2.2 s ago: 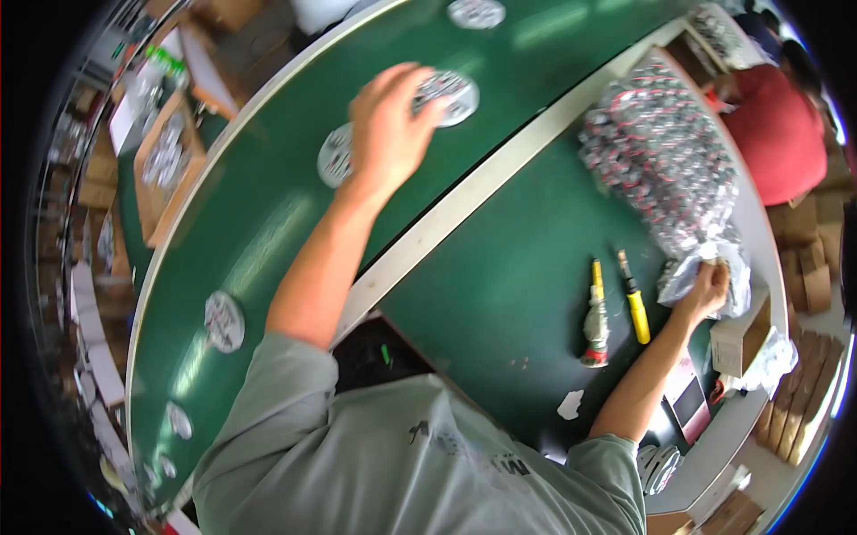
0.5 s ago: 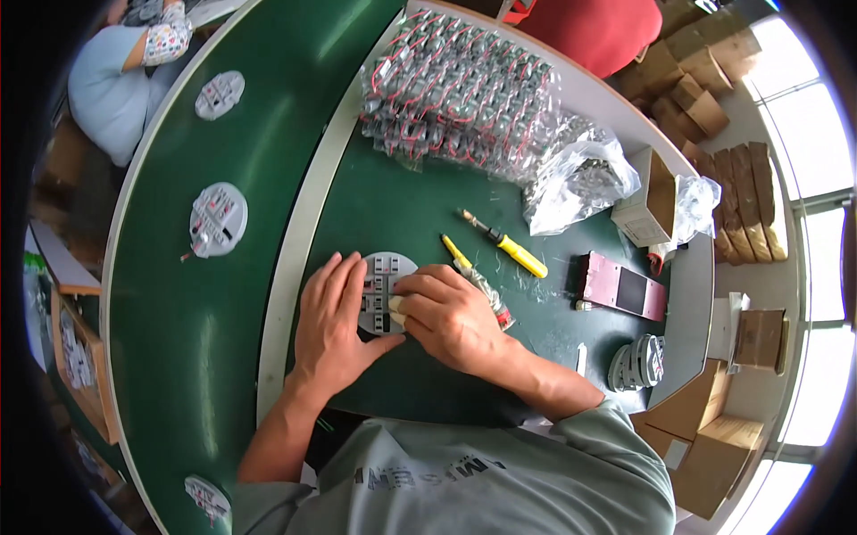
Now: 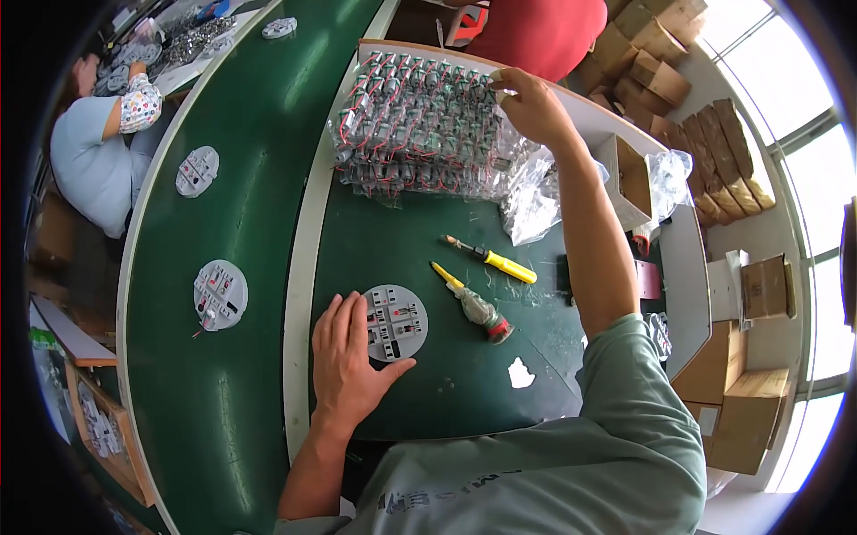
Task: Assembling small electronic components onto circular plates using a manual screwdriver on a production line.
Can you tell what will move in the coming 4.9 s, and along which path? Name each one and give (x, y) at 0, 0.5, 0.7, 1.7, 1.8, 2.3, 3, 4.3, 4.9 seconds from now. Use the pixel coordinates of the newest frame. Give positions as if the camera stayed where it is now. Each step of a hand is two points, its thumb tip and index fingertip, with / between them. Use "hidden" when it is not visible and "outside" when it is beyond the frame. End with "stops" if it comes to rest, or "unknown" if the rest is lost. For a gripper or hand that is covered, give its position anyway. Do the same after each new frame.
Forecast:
round gray plastic plate: (391, 322) (393, 321) (382, 305) (401, 289) (401, 289) (401, 289) (418, 284) (429, 275) (424, 271)
tape-wrapped screwdriver with yellow end and red band: (473, 305) (473, 305) (473, 305) (473, 305) (473, 305) (473, 305) hidden (557, 239) (469, 258)
small electronic component with red and black wires: (493, 84) (530, 113) (484, 286) (459, 339) (460, 337) (465, 337) (401, 293) (414, 282) (414, 282)
left hand: (404, 363)/(360, 299) (405, 363)/(362, 297) (396, 341)/(349, 285) (451, 356)/(452, 349) (450, 350)/(451, 345) (443, 350)/(453, 342) (418, 318)/(387, 254) (428, 317)/(398, 263) (425, 305)/(398, 251)
right hand: (502, 96)/(494, 77) (524, 124)/(520, 109) (480, 290)/(480, 266) (470, 355)/(459, 331) (470, 355)/(461, 333) (480, 351)/(475, 336) (425, 307)/(411, 300) (526, 272)/(530, 235) (442, 275)/(443, 241)

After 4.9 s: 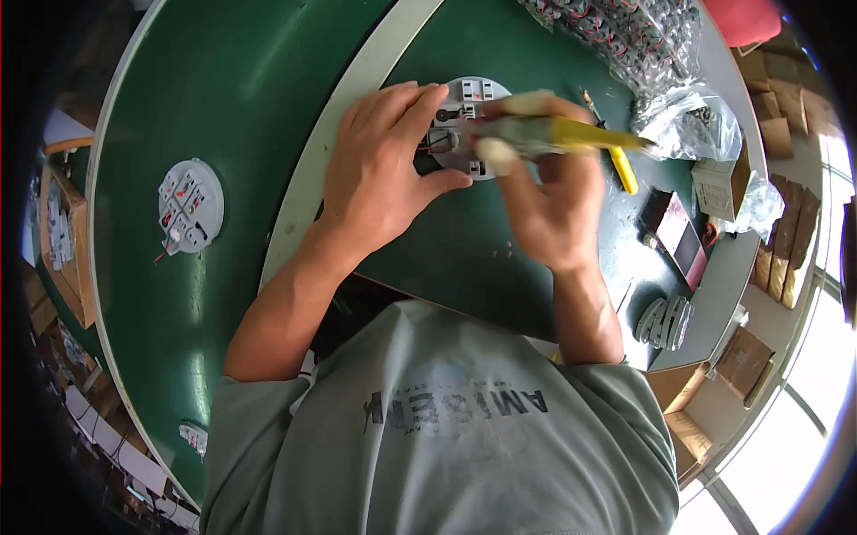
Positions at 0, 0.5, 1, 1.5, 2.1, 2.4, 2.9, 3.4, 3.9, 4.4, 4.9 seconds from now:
round gray plastic plate: (467, 126) (470, 112) (502, 107) (516, 102) (505, 90) (495, 92) (486, 101) (481, 100) (487, 94) outside outside
round gray plastic plate: hidden hidden outside outside outside outside outside outside outside outside (275, 11)
tape-wrapped screwdriver with yellow end and red band: (533, 135) (537, 130) (585, 135) (576, 134) stops
left hand: (451, 171)/(444, 87) (447, 160)/(441, 77) (493, 136)/(503, 96) (508, 119)/(511, 97) (479, 136)/(493, 68) (462, 52)/(453, 81) (455, 37)/(452, 102) (444, 40)/(443, 99) (447, 31)/(444, 94) outside outside
right hand: (495, 140)/(518, 96) (494, 129)/(520, 93) (588, 154)/(607, 136) (673, 105)/(676, 99) (672, 88)/(678, 87) (674, 92)/(681, 91) (676, 95)/(680, 94) (682, 98)/(684, 97) (667, 89)/(669, 87) (666, 101)/(672, 98) (670, 96)/(674, 94)

